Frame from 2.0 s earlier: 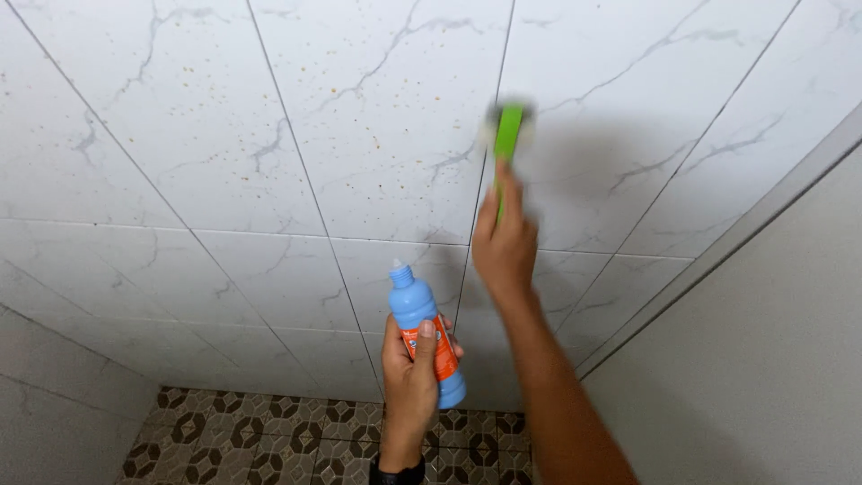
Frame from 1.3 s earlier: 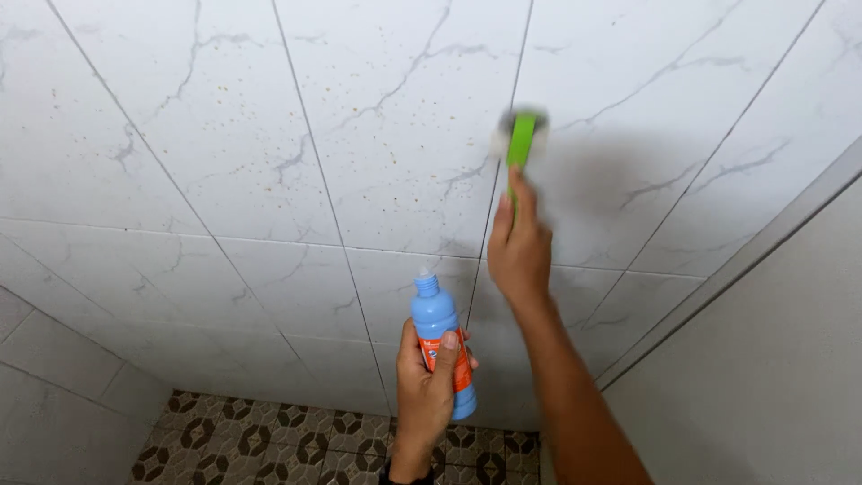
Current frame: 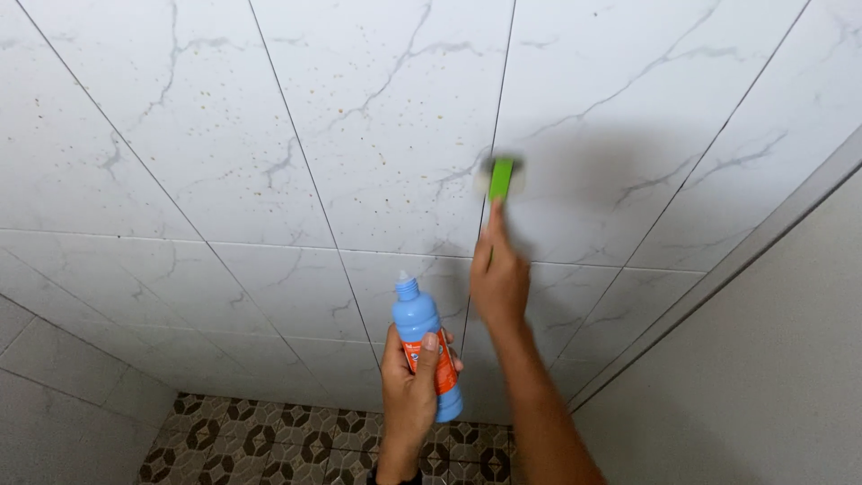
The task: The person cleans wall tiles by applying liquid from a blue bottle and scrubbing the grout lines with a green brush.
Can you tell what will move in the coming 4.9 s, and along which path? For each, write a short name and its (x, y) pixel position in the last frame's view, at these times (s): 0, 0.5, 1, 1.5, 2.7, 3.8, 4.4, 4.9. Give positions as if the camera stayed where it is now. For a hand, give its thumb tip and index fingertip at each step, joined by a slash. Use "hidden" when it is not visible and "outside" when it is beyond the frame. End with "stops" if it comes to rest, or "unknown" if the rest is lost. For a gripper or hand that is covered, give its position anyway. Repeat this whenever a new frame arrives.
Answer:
green scrub brush: (498, 201) (485, 290) (498, 245) (538, 157) (510, 274) (496, 271) (493, 243) (517, 189)
right hand: (484, 232)/(503, 198) (476, 310)/(490, 282) (488, 270)/(501, 240) (519, 196)/(544, 159) (514, 292)/(496, 296) (498, 298)/(483, 321) (498, 266)/(482, 293) (522, 218)/(505, 250)

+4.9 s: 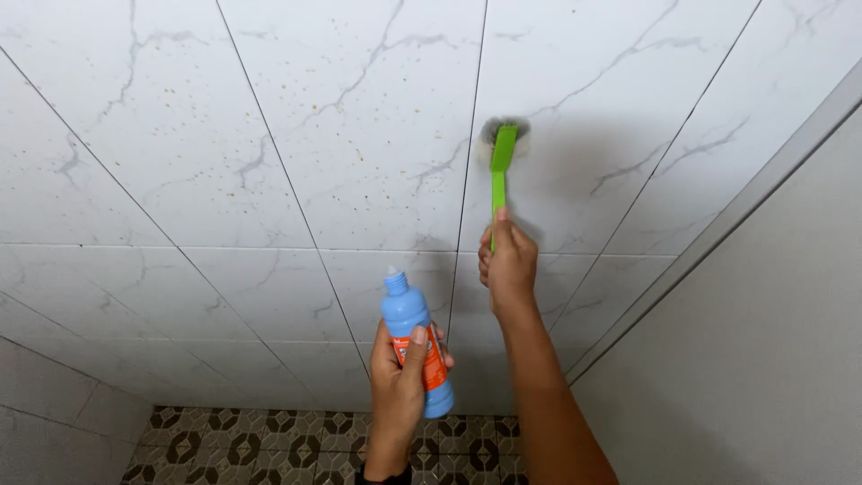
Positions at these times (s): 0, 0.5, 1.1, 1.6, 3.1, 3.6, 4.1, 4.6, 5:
blue cleaner bottle with orange label: (416, 345) (413, 336) (393, 330) (399, 332) (398, 344) (397, 339) (419, 346) (391, 352) (389, 354)
green scrub brush: (498, 182) (493, 219) (474, 259) (463, 294) (498, 248) (483, 294) (487, 202) (483, 176) (469, 283)
left hand: (419, 324)/(425, 318) (417, 322)/(421, 312) (396, 312)/(404, 306) (404, 314)/(409, 304) (401, 326)/(410, 319) (402, 319)/(409, 315) (422, 328)/(430, 323) (391, 333)/(401, 327) (389, 332)/(399, 327)
right hand: (504, 211)/(488, 244) (493, 252)/(477, 271) (478, 286)/(465, 309) (465, 308)/(453, 336) (501, 272)/(483, 300) (486, 310)/(476, 342) (490, 233)/(473, 261) (484, 218)/(466, 249) (473, 304)/(460, 334)

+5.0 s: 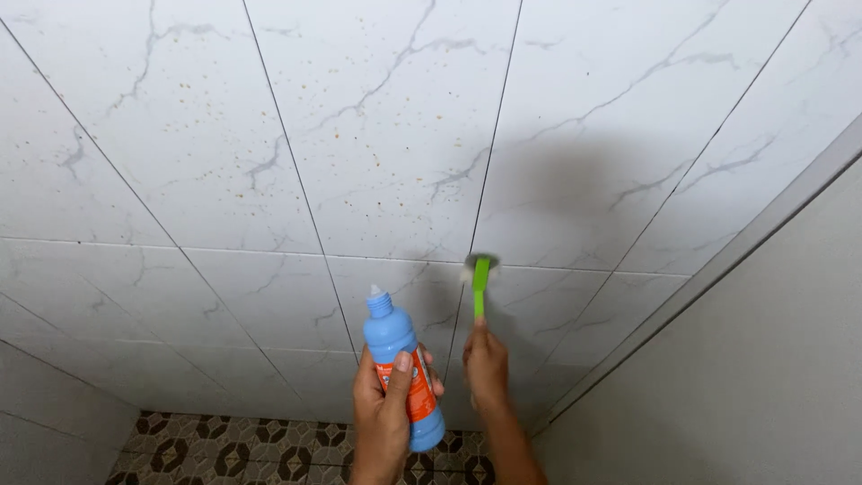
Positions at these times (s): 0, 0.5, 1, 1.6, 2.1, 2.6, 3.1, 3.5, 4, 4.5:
blue cleaner bottle with orange label: (403, 372) (407, 372) (406, 376) (406, 374) (402, 366) (403, 369) (400, 373) (418, 367) (448, 363) (473, 365)
green scrub brush: (480, 298) (490, 263) (510, 174) (509, 185) (476, 284) (465, 304) (514, 206) (525, 223) (512, 301) (537, 282)
left hand: (404, 349)/(413, 343) (410, 353)/(415, 343) (410, 355)/(416, 345) (409, 352)/(415, 344) (406, 350)/(413, 344) (408, 350)/(415, 344) (403, 353)/(408, 349) (422, 349)/(428, 344) (455, 345)/(459, 340) (480, 348)/(481, 342)
right hand: (483, 319)/(469, 350) (493, 291)/(476, 319) (513, 209)/(493, 247) (507, 237)/(486, 255) (477, 314)/(464, 339) (471, 322)/(458, 354) (516, 242)/(494, 272) (526, 254)/(508, 282) (516, 322)/(503, 349) (541, 306)/(524, 334)

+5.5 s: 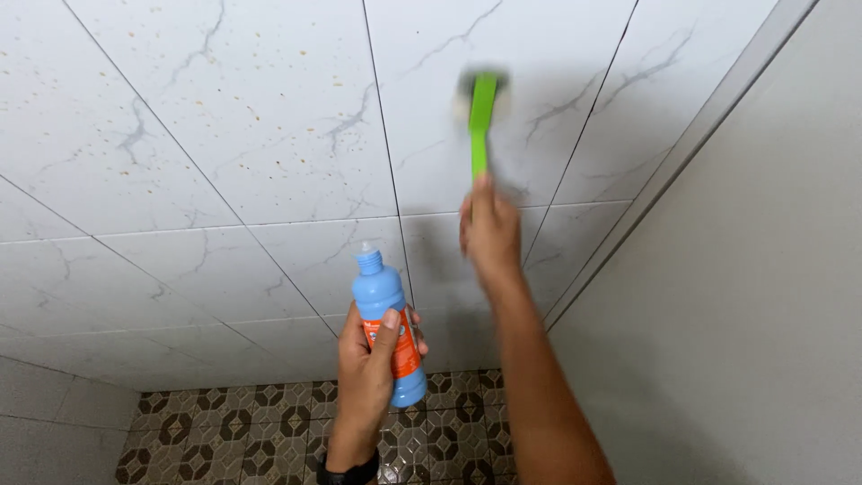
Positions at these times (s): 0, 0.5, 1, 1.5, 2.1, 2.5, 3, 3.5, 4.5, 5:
blue cleaner bottle with orange label: (389, 327) (382, 330) (385, 327) (391, 333) (416, 334) (433, 324) (457, 319) (465, 149) outside outside
green scrub brush: (480, 137) (461, 230) (470, 217) (513, 77) (556, 77) (519, 272) (573, 161) outside outside (440, 26)
left hand: (391, 311)/(400, 303) (383, 312)/(395, 305) (387, 310)/(397, 302) (394, 314)/(404, 307) (419, 315)/(427, 308) (439, 306)/(446, 303) (479, 308)/(466, 298) (498, 175)/(447, 133) (390, 18)/outside (310, 20)/outside
right hand: (485, 178)/(466, 216) (467, 253)/(456, 284) (475, 244)/(461, 271) (513, 132)/(516, 92) (549, 130)/(558, 90) (521, 287)/(524, 266) (572, 197)/(579, 167) (633, 12)/outside (525, 74)/(540, 11) (462, 93)/(466, 27)

